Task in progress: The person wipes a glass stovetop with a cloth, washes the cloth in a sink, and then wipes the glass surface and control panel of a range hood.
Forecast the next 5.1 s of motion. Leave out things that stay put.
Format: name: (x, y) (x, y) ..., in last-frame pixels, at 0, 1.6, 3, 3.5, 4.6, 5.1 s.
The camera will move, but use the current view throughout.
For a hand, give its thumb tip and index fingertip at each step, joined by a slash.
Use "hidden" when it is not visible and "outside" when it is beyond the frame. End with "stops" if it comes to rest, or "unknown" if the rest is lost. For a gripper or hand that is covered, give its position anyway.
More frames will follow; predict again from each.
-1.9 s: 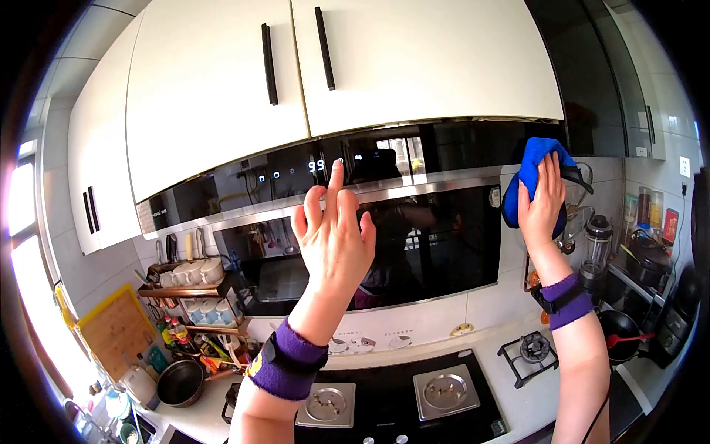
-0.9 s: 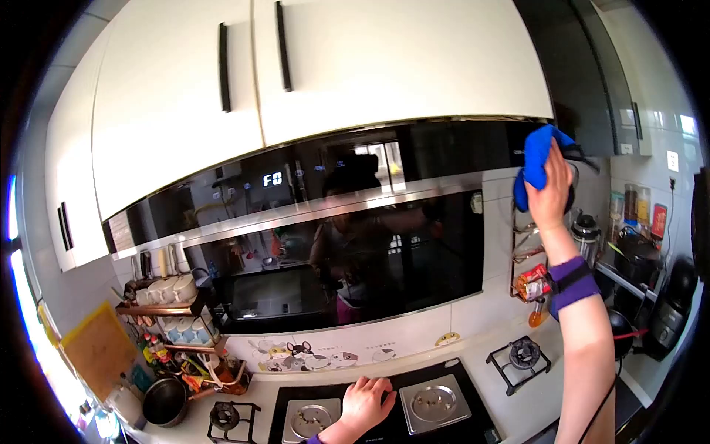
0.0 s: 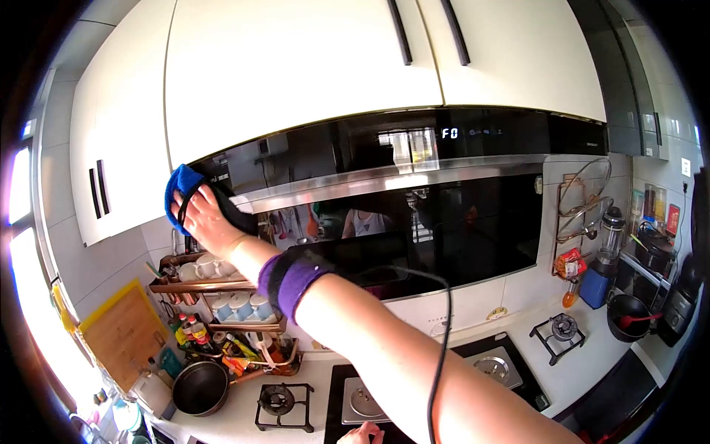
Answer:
blue and gray cleaning cloth: (195, 198) (442, 192) (579, 183) (597, 153) (468, 197) (532, 194)
left hand: (384, 431)/(378, 426) (441, 413)/(431, 414) (494, 392)/(485, 395) (503, 384)/(496, 384) (471, 385)/(466, 387) (479, 379)/(474, 382)
right hand: (187, 221)/(173, 205) (463, 161)/(450, 173) (593, 155)/(581, 157) (596, 149)/(603, 135) (448, 207)/(453, 185) (523, 189)/(532, 178)

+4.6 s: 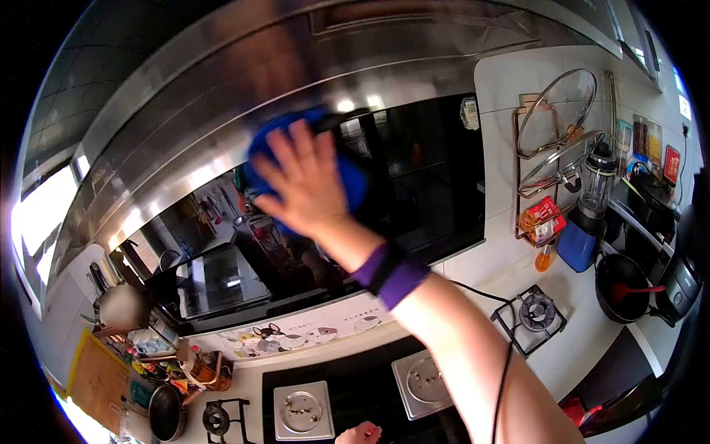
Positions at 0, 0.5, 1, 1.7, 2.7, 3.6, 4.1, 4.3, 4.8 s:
blue and gray cleaning cloth: (305, 169) (456, 133) (333, 280) (296, 265) (298, 199) (122, 269) (148, 302) (172, 319) (215, 318)
left hand: (382, 430)/(376, 430) (395, 421)/(389, 423) (402, 424)/(397, 425) (371, 395)/(361, 379) (357, 420)/(350, 408) (247, 441)/(246, 433) outside outside outside
right hand: (266, 199)/(267, 158) (434, 126)/(454, 103) (327, 302)/(307, 286) (304, 287)/(282, 271) (266, 219)/(271, 185) (116, 282)/(105, 263) (148, 314)/(133, 297) (171, 334)/(158, 319) (208, 327)/(203, 307)

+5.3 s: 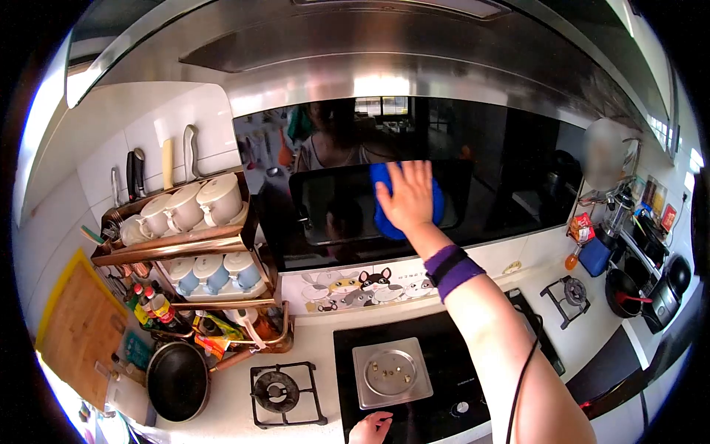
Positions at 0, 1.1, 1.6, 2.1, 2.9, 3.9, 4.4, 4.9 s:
blue and gray cleaning cloth: (405, 200) (411, 238) (295, 265) (442, 244) (574, 217) (584, 231) (581, 238) (581, 224)
left hand: (390, 421)/(389, 414) (367, 407)/(361, 393) (364, 405)/(356, 390) (424, 393)/(418, 380) (523, 338)/(519, 327) (501, 361)/(498, 351) (515, 355)/(511, 346) (518, 359)/(514, 350)
right hand: (381, 184)/(391, 161) (396, 259)/(389, 239) (297, 276)/(279, 266) (425, 259)/(412, 256) (554, 230)/(551, 226) (593, 233)/(593, 229) (583, 240)/(580, 238) (563, 233)/(574, 222)

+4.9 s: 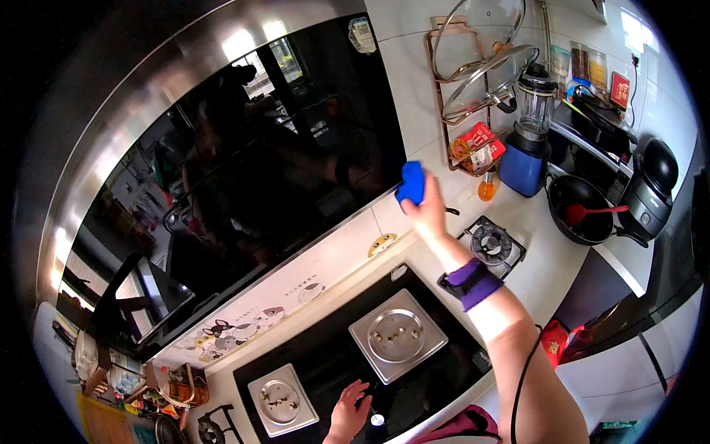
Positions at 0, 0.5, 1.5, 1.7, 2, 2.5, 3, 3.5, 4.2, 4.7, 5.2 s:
blue and gray cleaning cloth: (412, 185) (373, 224) (211, 386) (234, 372) (228, 323) (391, 243) (421, 286) stops
left hand: (371, 397)/(367, 385) (378, 394)/(376, 382) outside/(286, 438) (298, 439)/(295, 430) (327, 419)/(326, 409) (365, 385)/(363, 374) (302, 327)/(296, 313) (241, 283)/(250, 273) (245, 286)/(253, 283) (241, 284)/(253, 280) (239, 281)/(250, 271)
right hand: (406, 196)/(424, 168) (370, 221)/(382, 195) (210, 381)/(199, 358) (231, 369)/(227, 346) (242, 309)/(242, 290) (398, 232)/(403, 216) (401, 230)/(402, 220) (394, 173)/(384, 180) (401, 178)/(394, 186) (418, 169)/(387, 173) (411, 166)/(385, 176)

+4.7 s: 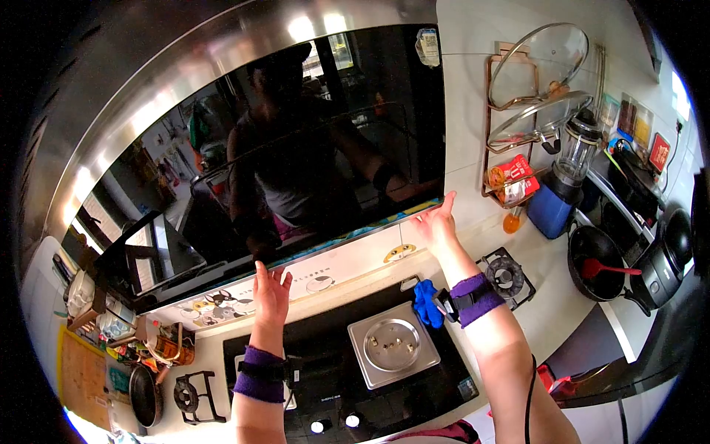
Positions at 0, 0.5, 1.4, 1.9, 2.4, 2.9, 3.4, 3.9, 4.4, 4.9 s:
blue and gray cleaning cloth: (427, 303) (427, 303) (382, 291) (306, 357) (332, 365) (285, 324) (311, 358) (252, 331) (249, 330) (278, 304)
left hand: (256, 263)/(268, 261) (254, 259)/(266, 251) (301, 384)/(321, 376) (291, 383)/(309, 375) (282, 397)/(300, 389) (272, 409)/(286, 403) (264, 412)/(276, 407) (260, 413)/(269, 408) (259, 406)/(266, 401) (288, 406)/(296, 401)
right hand: (453, 190)/(422, 187) (447, 186)/(419, 189) (378, 303)/(382, 279) (318, 372)/(302, 352) (345, 383)/(323, 365) (292, 343)/(283, 323) (328, 374)/(308, 359) (257, 343)/(251, 325) (260, 339)/(249, 330) (284, 310)/(273, 305)

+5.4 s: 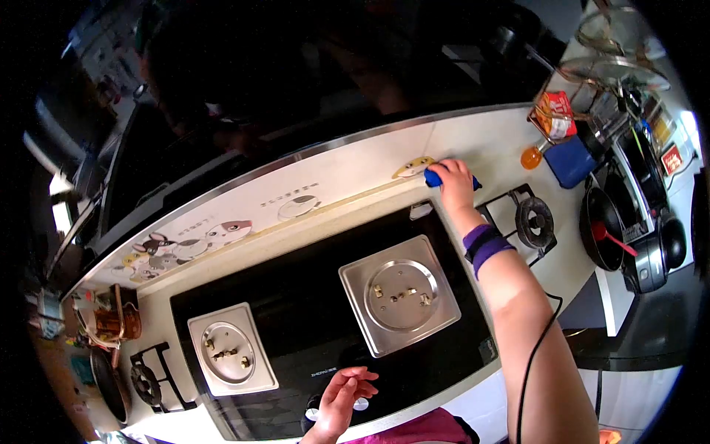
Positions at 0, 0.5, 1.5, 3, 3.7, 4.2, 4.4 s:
blue and gray cleaning cloth: (446, 178) (319, 175) (495, 90) (456, 159) (444, 187) (452, 177) (400, 197)
left hand: (349, 379)/(362, 369) (368, 369)/(380, 360) (405, 274)/(393, 256) (376, 311)/(369, 293) (403, 306)/(400, 292) (392, 315)/(392, 301) (394, 309)/(393, 296)
right hand: (436, 178)/(428, 164) (306, 186)/(290, 167) (472, 97)/(500, 72) (458, 164)/(474, 155) (422, 186)/(440, 179) (434, 179)/(451, 169) (394, 215)/(394, 200)

